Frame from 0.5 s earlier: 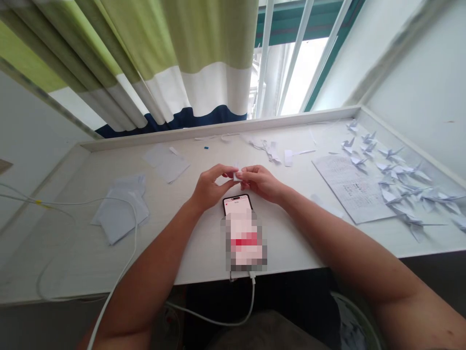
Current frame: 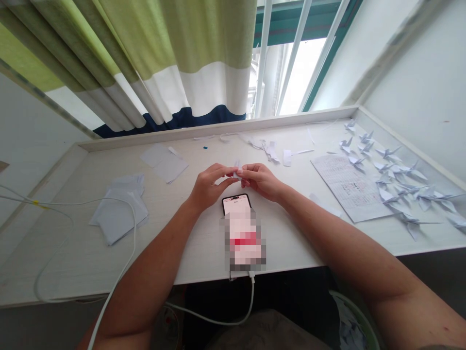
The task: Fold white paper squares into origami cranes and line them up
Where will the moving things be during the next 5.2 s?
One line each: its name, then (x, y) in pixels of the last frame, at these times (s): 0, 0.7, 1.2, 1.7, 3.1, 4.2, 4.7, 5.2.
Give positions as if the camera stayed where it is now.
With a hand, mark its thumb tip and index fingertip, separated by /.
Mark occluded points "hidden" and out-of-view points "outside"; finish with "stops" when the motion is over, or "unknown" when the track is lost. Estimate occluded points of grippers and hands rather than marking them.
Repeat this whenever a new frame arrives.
partly folded white paper crane: (238, 170) (234, 173) (235, 177) (235, 175) (230, 165) stops
left hand: (238, 180)/(241, 169) (234, 170)/(232, 170) (234, 170)/(233, 175) (236, 171)/(235, 170) (234, 169)/(228, 170) (234, 168)/(231, 168) stops
right hand: (236, 171)/(245, 180) (233, 170)/(235, 164) (233, 170)/(235, 175) (235, 171)/(234, 171) (234, 171)/(230, 161) (231, 170)/(231, 169) stops

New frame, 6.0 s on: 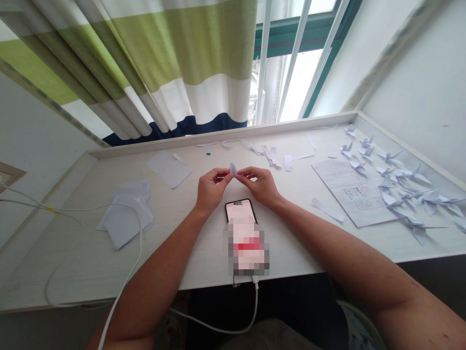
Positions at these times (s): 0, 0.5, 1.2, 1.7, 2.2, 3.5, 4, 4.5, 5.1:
left hand: (235, 174)/(231, 172) (235, 173)/(232, 171) (235, 174)/(232, 167) (234, 177)/(234, 167) (227, 187)/(235, 166) (237, 176)/(234, 166) stops

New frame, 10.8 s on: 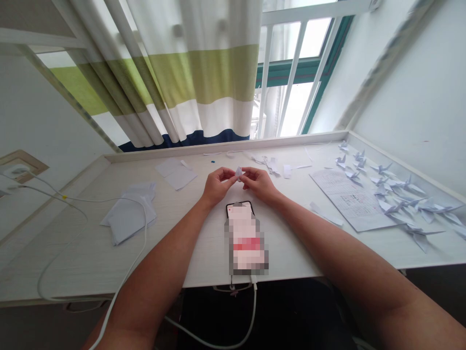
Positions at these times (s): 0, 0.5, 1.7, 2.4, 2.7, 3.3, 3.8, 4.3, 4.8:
right hand: (236, 176)/(236, 171) (236, 176)/(236, 176) (238, 173)/(243, 172) (239, 173)/(241, 175) (239, 173)/(240, 174) (238, 174)/(240, 174) (239, 174)/(240, 175) (240, 173)/(238, 162) (241, 170)/(241, 168)

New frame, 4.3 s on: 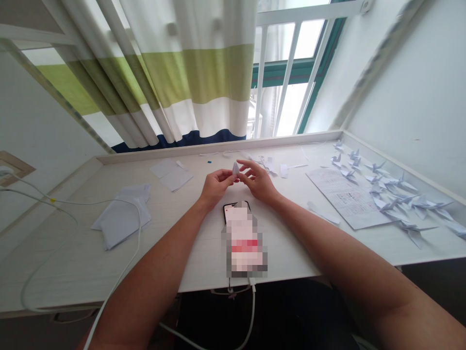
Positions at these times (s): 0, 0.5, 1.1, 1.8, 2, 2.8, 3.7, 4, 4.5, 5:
right hand: (237, 173)/(235, 162) (237, 170)/(238, 167) (236, 171)/(237, 171) (237, 171)/(240, 167) (236, 171)/(240, 168) (238, 172)/(236, 175) stops

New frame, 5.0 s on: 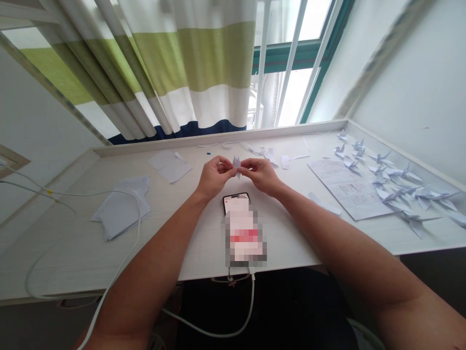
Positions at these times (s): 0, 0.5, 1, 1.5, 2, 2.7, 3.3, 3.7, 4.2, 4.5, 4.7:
left hand: (243, 170)/(230, 166) (242, 168)/(233, 163) (244, 177)/(238, 167) (244, 174)/(243, 171) (241, 166)/(232, 160) (240, 164)/(234, 165) (237, 162)/(235, 157) (234, 163)/(232, 160) (234, 164)/(233, 163) (234, 162)/(232, 161) (234, 161)/(231, 158)

